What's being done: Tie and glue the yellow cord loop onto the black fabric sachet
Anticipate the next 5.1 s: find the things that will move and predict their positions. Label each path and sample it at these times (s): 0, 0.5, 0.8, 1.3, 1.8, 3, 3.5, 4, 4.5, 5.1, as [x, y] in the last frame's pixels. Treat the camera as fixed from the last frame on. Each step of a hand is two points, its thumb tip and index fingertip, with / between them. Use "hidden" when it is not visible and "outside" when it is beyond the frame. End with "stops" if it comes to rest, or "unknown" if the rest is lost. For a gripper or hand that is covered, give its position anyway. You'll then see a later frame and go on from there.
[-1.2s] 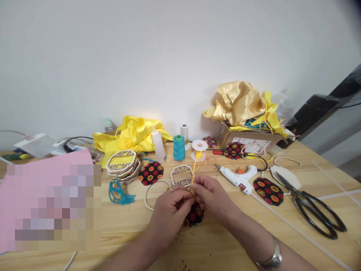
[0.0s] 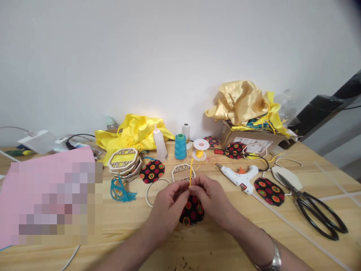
yellow cord: [191, 179] [191, 180] [190, 182] [190, 182] [183, 178] [188, 181] [193, 187] [191, 185] [194, 181] [192, 182]
left hand: [191, 191]/[196, 184] [192, 191]/[192, 194] [192, 193]/[191, 196] [191, 190]/[190, 195] [186, 181]/[187, 187] [189, 187]/[188, 192] [194, 192]/[191, 199] [190, 189]/[189, 195] stops
right hand: [193, 186]/[192, 193] [191, 187]/[191, 191] [190, 190]/[193, 192] [191, 187]/[190, 189] [196, 180]/[197, 190] [192, 179]/[191, 185] [193, 182]/[197, 189] [200, 169]/[197, 179] [189, 185]/[194, 191] [190, 185]/[193, 191]

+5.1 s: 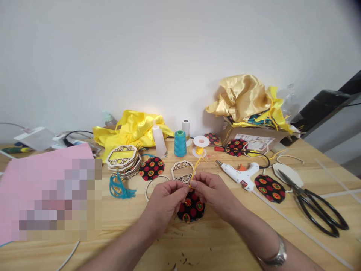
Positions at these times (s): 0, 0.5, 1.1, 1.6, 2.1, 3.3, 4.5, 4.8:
yellow cord: [191, 179] [190, 179] [194, 172] [192, 179] [191, 178] [189, 177] [187, 179] [182, 176]
left hand: [192, 185]/[191, 194] [191, 185]/[190, 193] [187, 183]/[190, 184] [190, 192]/[193, 199] [193, 195]/[194, 203] [190, 189]/[197, 186] [190, 185]/[191, 188] [186, 181]/[187, 184]
right hand: [190, 182]/[193, 189] [190, 185]/[193, 190] [196, 178]/[197, 185] [194, 180]/[195, 186] [191, 184]/[194, 188] [192, 183]/[192, 188] [191, 183]/[190, 187] [194, 181]/[192, 186]

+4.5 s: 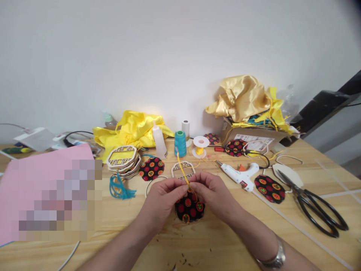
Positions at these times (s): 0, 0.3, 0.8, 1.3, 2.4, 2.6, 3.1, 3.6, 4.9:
left hand: [190, 186]/[191, 188] [186, 182]/[187, 184] [185, 180]/[185, 182] [189, 184]/[189, 186] [191, 187]/[192, 191] [191, 188]/[192, 192] [192, 187]/[192, 194] [192, 187]/[191, 194] [188, 195]/[196, 196]
right hand: [191, 184]/[190, 187] [194, 182]/[192, 187] [188, 195]/[186, 195] [192, 180]/[190, 186] [189, 185]/[192, 188] [190, 186]/[192, 189] [192, 185]/[194, 191] [191, 186]/[192, 190] [192, 182]/[194, 187]

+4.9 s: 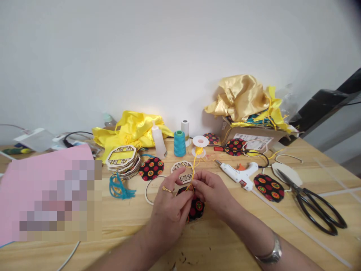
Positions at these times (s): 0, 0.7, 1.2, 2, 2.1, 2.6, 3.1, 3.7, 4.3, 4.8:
yellow cord: [193, 178] [190, 178] [189, 178] [189, 183] [189, 183] [187, 180] [184, 177] [184, 178] [192, 176] [189, 177]
left hand: [187, 194]/[195, 195] [191, 189]/[195, 182] [188, 188]/[194, 189] [191, 190]/[192, 193] [191, 190]/[192, 193] [187, 184]/[189, 188] [185, 181]/[186, 182] [185, 181]/[186, 182] [192, 188]/[195, 192] [190, 184]/[191, 192]
right hand: [192, 181]/[194, 186] [191, 184]/[190, 189] [191, 185]/[192, 188] [188, 187]/[193, 189] [188, 187]/[193, 188] [190, 183]/[189, 187] [188, 188]/[189, 192] [190, 189]/[189, 194] [190, 183]/[193, 189] [189, 184]/[188, 188]

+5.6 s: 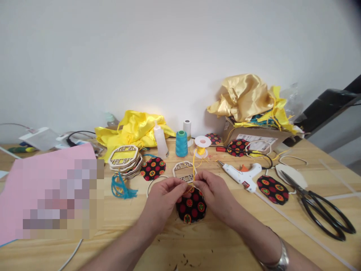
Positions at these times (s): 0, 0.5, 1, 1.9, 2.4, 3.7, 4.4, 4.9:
yellow cord: [194, 175] [196, 178] [194, 179] [193, 181] [193, 182] [186, 177] [194, 182] [198, 187]
left hand: [190, 183]/[191, 188] [190, 194]/[199, 195] [194, 192]/[195, 193] [194, 189]/[196, 194] [193, 189]/[195, 194] [187, 181]/[187, 182] [193, 189]/[193, 195] [197, 193]/[195, 201]
right hand: [197, 181]/[197, 188] [195, 178]/[197, 186] [196, 183]/[195, 189] [193, 186]/[194, 190] [192, 187]/[194, 190] [188, 204]/[185, 203] [190, 184]/[196, 192] [204, 167]/[211, 175]

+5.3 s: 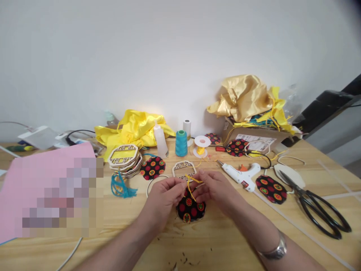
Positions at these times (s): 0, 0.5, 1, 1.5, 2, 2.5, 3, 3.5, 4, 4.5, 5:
yellow cord: [189, 181] [187, 178] [193, 182] [195, 180] [193, 178] [195, 176] [195, 180] [196, 177] [194, 178] [194, 181] [193, 183]
left hand: [190, 182]/[189, 189] [186, 178]/[186, 186] [191, 185]/[194, 194] [194, 186]/[195, 190] [193, 185]/[193, 192] [194, 186]/[195, 192] [195, 194]/[197, 202] [196, 192]/[194, 195] [194, 189]/[197, 188] [194, 189]/[195, 190] [193, 190]/[193, 192]
right hand: [197, 168]/[195, 179] [200, 171]/[198, 174] [189, 183]/[195, 187] [192, 184]/[198, 189] [192, 186]/[191, 188] [196, 182]/[199, 189] [197, 181]/[199, 187] [194, 183]/[198, 188] [195, 184]/[195, 190] [192, 185]/[197, 187] [191, 187]/[195, 189]

